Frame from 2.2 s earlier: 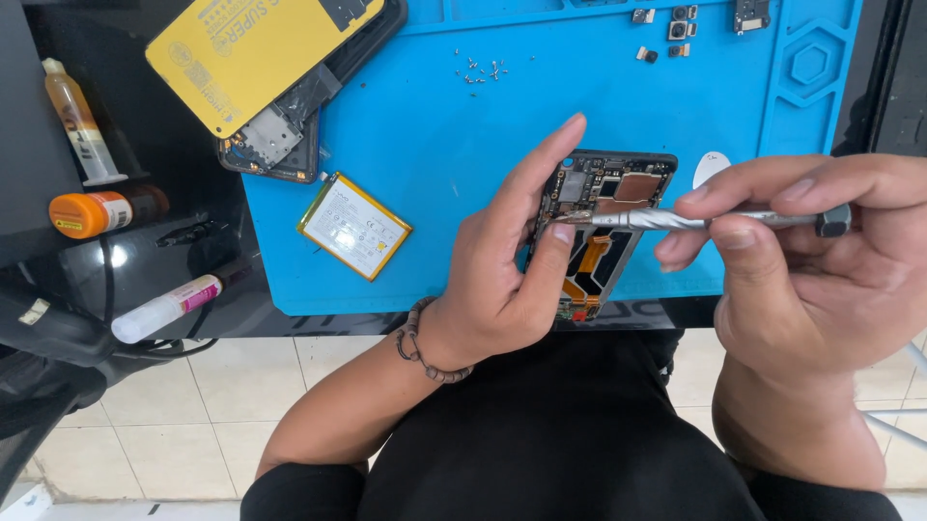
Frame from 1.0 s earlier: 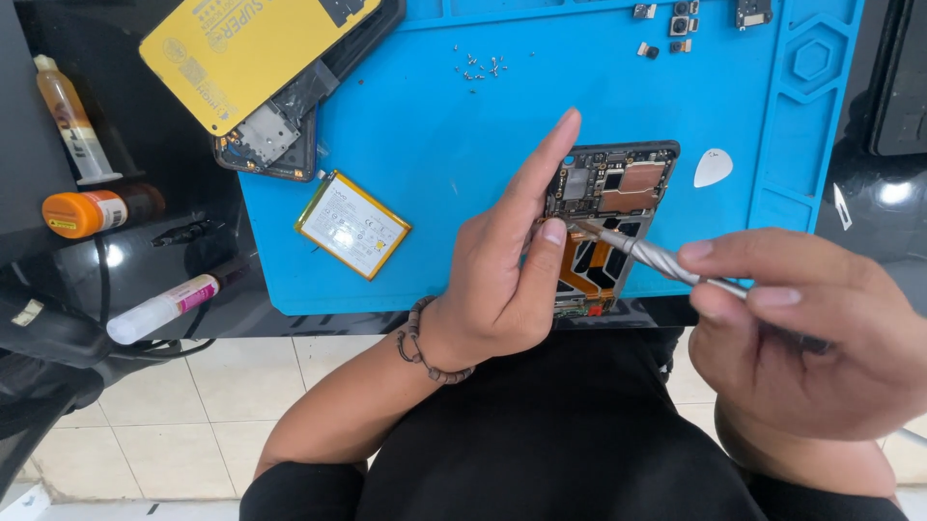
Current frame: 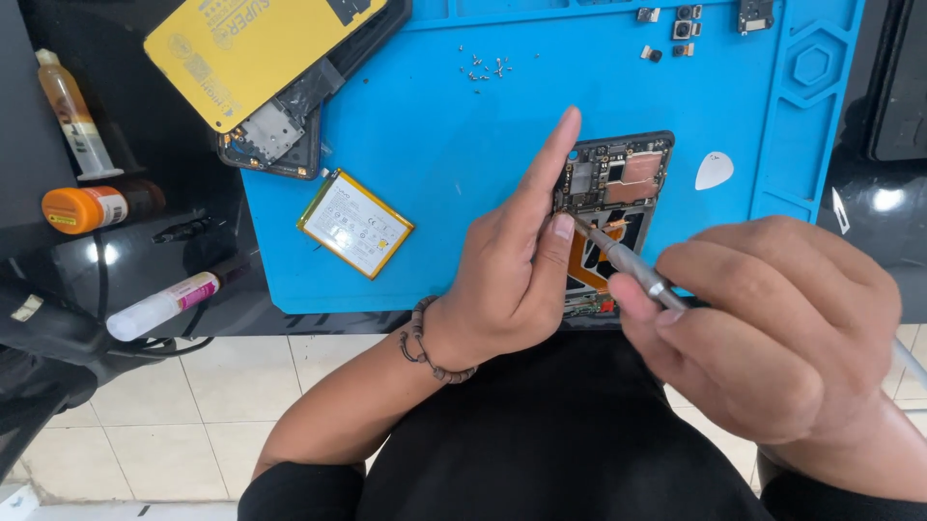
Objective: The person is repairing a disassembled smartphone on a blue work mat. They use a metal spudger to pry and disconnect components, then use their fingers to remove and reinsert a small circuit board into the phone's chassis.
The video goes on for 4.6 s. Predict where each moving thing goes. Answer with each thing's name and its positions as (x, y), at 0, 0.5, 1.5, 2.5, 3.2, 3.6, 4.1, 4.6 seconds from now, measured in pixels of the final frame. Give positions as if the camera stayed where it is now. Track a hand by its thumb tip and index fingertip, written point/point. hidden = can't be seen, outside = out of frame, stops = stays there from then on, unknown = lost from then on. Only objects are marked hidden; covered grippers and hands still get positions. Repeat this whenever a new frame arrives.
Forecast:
silver precision screwdriver: (655, 287) (654, 279) (761, 258) (771, 140) (786, 131) (794, 126) (830, 122) (830, 122)
left hand: (570, 218)/(564, 129) (574, 220)/(567, 129) (571, 215)/(567, 125) (547, 204)/(549, 116) (549, 206)/(551, 118) (553, 209)/(557, 118) (571, 221)/(576, 128) (574, 233)/(576, 135)
right hand: (599, 305)/(686, 324) (667, 296)/(686, 313) (704, 282)/(793, 271) (762, 152)/(783, 119) (754, 174)/(696, 115) (781, 139)/(796, 89) (601, 222)/(607, 194) (592, 206)/(616, 202)

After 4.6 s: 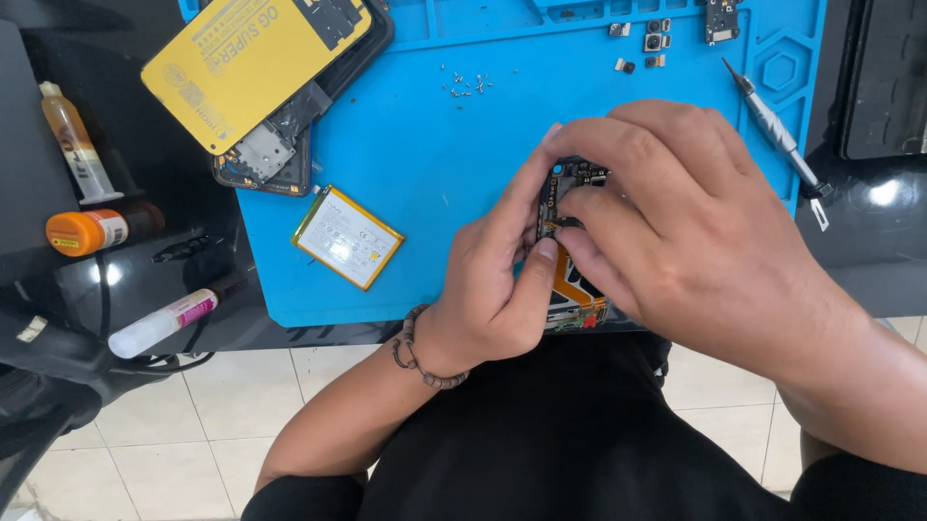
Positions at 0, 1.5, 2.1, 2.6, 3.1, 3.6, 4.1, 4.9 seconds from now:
phone motherboard with copper shield: (587, 198) (597, 202) (604, 202) (608, 199) (611, 203) (604, 207) stops
left hand: (552, 238)/(548, 145) (566, 237)/(571, 152) (563, 240)/(568, 151) (571, 238)/(569, 146) (576, 233)/(573, 143) (561, 225)/(566, 141) (565, 225)/(561, 140) (558, 221)/(563, 142)
right hand: (565, 212)/(588, 208) (573, 203)/(595, 204) (583, 199)/(606, 204) (601, 211)/(611, 216) (582, 243)/(610, 214) (577, 242)/(592, 188) (578, 237)/(665, 110) (568, 236)/(645, 111)

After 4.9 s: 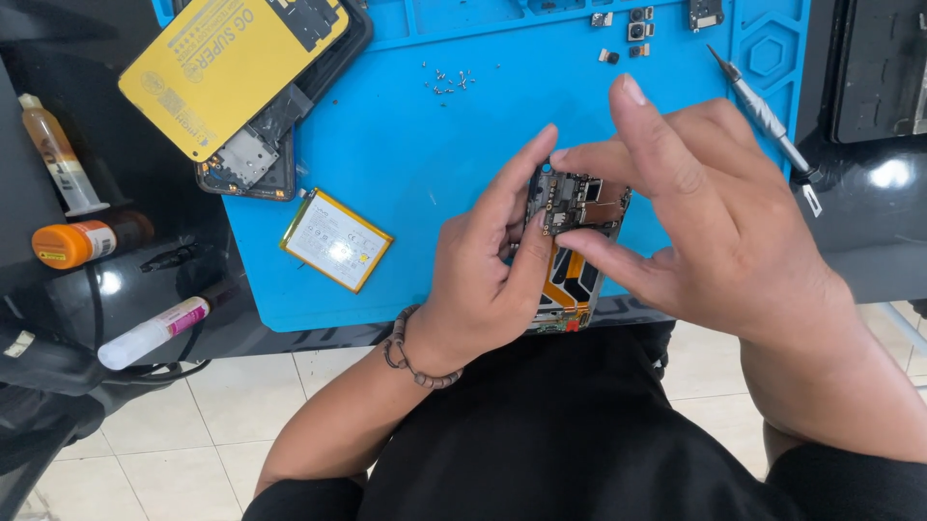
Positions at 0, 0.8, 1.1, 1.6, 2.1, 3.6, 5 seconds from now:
open smartphone chassis: (571, 246) (598, 273) (674, 289) (726, 217) (699, 197) (601, 150) (598, 137)
phone motherboard with copper shield: (585, 201) (576, 207) (592, 209) (567, 124) (568, 133) (577, 91) (581, 84)
left hand: (544, 218)/(545, 138) (555, 225)/(538, 133) (551, 203)/(517, 97) (527, 126)/(489, 49) (542, 131)/(501, 56) (552, 103)/(543, 36) (512, 98)/(543, 64)
right hand: (553, 234)/(621, 105) (602, 212)/(608, 116) (677, 173)/(664, 124) (630, 98)/(635, 5) (601, 148)/(641, 28) (622, 133)/(625, 4) (617, 122)/(623, 21)

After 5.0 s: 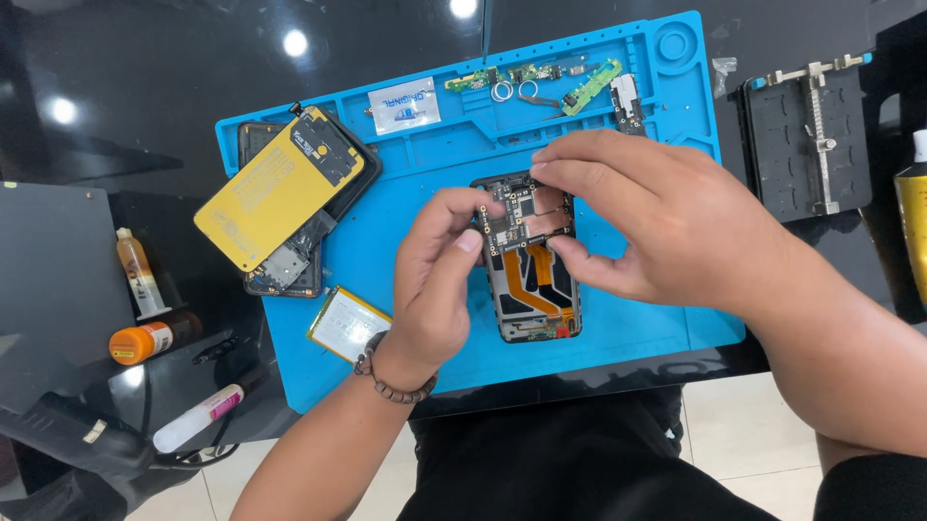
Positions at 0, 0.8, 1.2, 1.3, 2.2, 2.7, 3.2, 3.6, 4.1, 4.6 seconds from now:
open smartphone chassis: (530, 258) (524, 255) (523, 252) (524, 250) (526, 229) (531, 298) (537, 309) stops
phone motherboard with copper shield: (523, 214) (507, 219) (504, 220) (504, 218) (446, 207) (450, 187) (484, 195) (523, 212) (517, 229) (525, 253)
left hand: (472, 228)/(494, 203) (503, 231)/(516, 214) (496, 233)/(486, 212) (486, 231)/(479, 212) (406, 216)/(425, 204) (406, 208)/(412, 186) (455, 216)/(454, 188) (497, 244)/(496, 208) (514, 250)/(505, 220) (545, 294)/(495, 226)
right hand: (557, 236)/(544, 174) (560, 229)/(529, 170) (556, 225)/(525, 169) (557, 223)/(525, 170) (574, 194)/(546, 132) (554, 256)/(513, 216) (550, 261)/(527, 222) (550, 228)/(554, 196) (548, 229)/(549, 214) (567, 232)/(568, 229)

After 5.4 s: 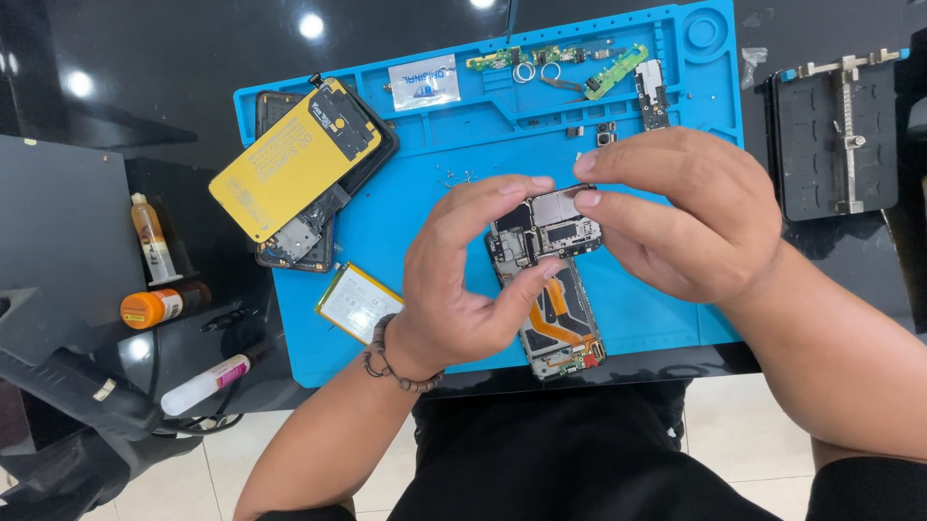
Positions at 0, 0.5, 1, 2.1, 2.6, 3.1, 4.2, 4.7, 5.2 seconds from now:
phone motherboard with copper shield: (547, 227) (549, 228) (577, 170) (566, 158) (562, 160) (563, 159) (559, 153) stops
left hand: (560, 261)/(520, 198) (558, 262)/(520, 193) (448, 248)/(424, 195) (611, 294)/(591, 252) (624, 304)/(598, 255) (626, 308)/(593, 250) (516, 302)/(508, 281) (520, 299)/(509, 276) (520, 291)/(506, 230)
right hand: (597, 211)/(585, 194) (600, 208)/(579, 199) (604, 165)/(608, 155) (587, 157)/(597, 152) (584, 157)/(597, 152) (581, 160)/(594, 151) (578, 161)/(584, 144) (574, 166)/(580, 145) (576, 166)/(584, 139)

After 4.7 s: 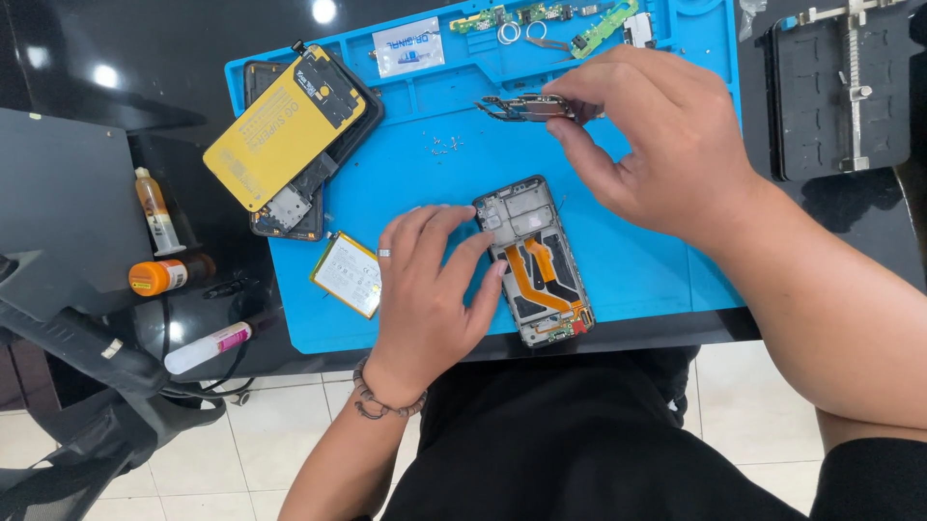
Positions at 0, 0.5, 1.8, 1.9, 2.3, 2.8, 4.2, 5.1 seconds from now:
phone motherboard with copper shield: (533, 109) (532, 106) (510, 200) (509, 198) (516, 206) (520, 235) (551, 118) (629, 255)
left hand: (502, 260)/(492, 238) (504, 253)/(487, 190) (497, 267)/(438, 168) (512, 265)/(456, 152) (507, 249)/(470, 169) (503, 276)/(477, 185) (500, 272)/(463, 216) (499, 296)/(451, 215)
right hand: (551, 120)/(554, 96) (553, 120)/(559, 90) (553, 194)/(556, 180) (559, 201)/(560, 186) (560, 207)/(563, 192) (554, 201)/(569, 211) (563, 135)/(583, 112) (630, 272)/(626, 244)

